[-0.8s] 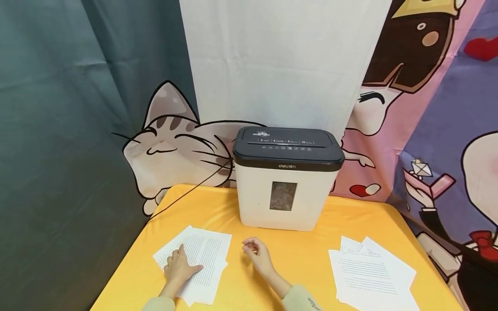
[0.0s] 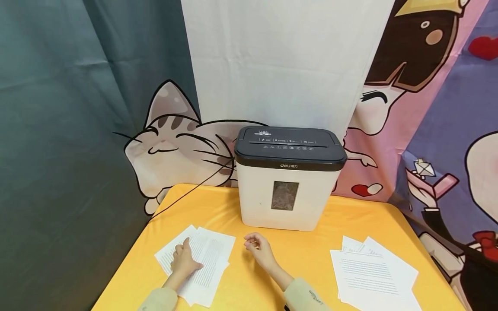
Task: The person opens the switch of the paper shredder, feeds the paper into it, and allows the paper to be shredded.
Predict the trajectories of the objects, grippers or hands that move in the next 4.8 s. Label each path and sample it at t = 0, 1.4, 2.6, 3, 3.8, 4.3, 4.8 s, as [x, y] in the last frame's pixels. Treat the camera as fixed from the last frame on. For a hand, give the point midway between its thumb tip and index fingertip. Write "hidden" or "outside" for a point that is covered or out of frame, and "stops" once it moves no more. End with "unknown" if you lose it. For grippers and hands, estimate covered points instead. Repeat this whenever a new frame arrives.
printed white paper sheet: [206, 265] [228, 267] [242, 269] [248, 263] [254, 243] [262, 233] [264, 220]
left hand: [192, 255] [215, 253] [234, 255] [230, 253] [234, 242] [240, 228] [241, 213]
right hand: [244, 243] [251, 235] [255, 257] [264, 252] [274, 238] [280, 229] [286, 219]

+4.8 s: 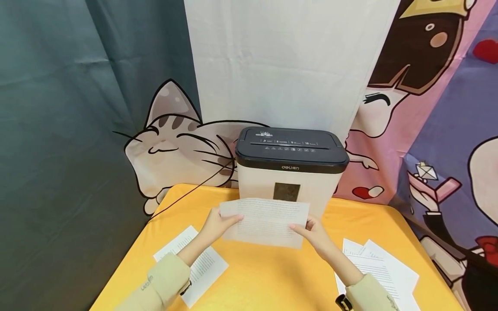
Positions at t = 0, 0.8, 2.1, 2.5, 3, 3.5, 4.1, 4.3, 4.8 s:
printed white paper sheet: [265, 222] [273, 200] [290, 157] [292, 140] [297, 122] [296, 120] [295, 126] [295, 128] [294, 131]
left hand: [241, 215] [246, 194] [250, 152] [249, 135] [251, 115] [255, 116] [257, 120] [257, 122] [257, 129]
right hand: [287, 222] [307, 202] [334, 167] [336, 148] [339, 129] [336, 127] [334, 131] stops

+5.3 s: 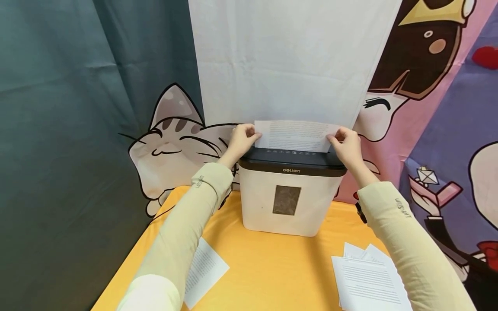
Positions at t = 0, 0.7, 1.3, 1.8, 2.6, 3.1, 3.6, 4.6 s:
printed white paper sheet: [294, 137] [292, 139] [290, 146] [291, 149] hidden hidden hidden hidden
left hand: [259, 134] [257, 137] [262, 139] [263, 141] [250, 144] [225, 158] [209, 175] [188, 221]
right hand: [330, 137] [324, 142] [322, 145] [321, 146] [315, 150] [293, 171] [279, 192] [259, 227]

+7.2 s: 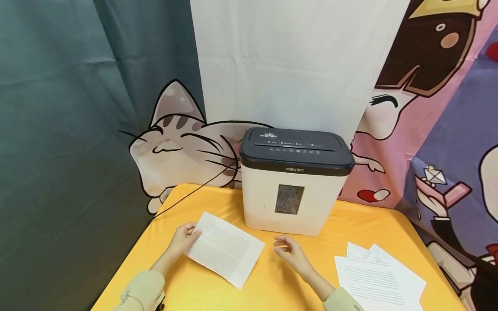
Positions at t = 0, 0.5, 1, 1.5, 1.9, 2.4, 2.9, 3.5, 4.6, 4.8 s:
printed white paper sheet: [224, 249] [242, 241] [259, 233] [270, 226] [276, 210] [281, 196] [282, 180] [284, 163] [298, 132] [298, 132]
left hand: [200, 231] [213, 228] [228, 225] [238, 221] [244, 209] [250, 191] [251, 174] [252, 155] [267, 124] [268, 124]
right hand: [273, 245] [273, 244] [283, 240] [295, 230] [304, 213] [311, 202] [319, 193] [324, 173] [331, 136] [331, 135]

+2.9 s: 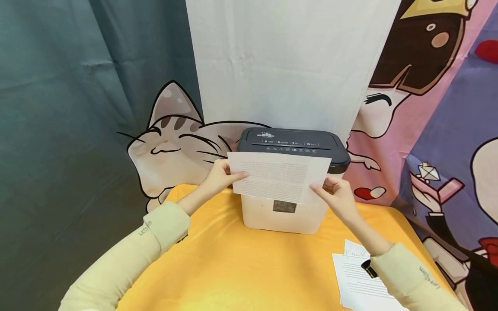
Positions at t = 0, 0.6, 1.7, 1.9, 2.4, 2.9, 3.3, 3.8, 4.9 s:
printed white paper sheet: [278, 177] [280, 160] [293, 130] [293, 131] [294, 131] [292, 133] [292, 134] [292, 137] [290, 145]
left hand: [248, 173] [249, 154] [263, 124] [264, 124] [265, 125] [261, 127] [259, 129] [257, 131] [262, 138]
right hand: [315, 190] [319, 170] [326, 134] [326, 133] [327, 134] [326, 137] [330, 137] [327, 143] [323, 147]

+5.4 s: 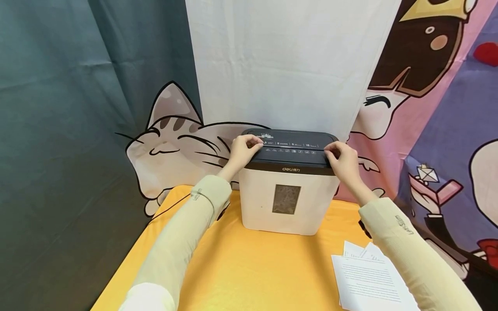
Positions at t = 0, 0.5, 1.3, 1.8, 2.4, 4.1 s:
left hand: [262, 143] [263, 145] [269, 175] [280, 203] [292, 229] [335, 272]
right hand: [326, 150] [334, 160] [362, 187] [382, 207] [397, 232] [404, 286]

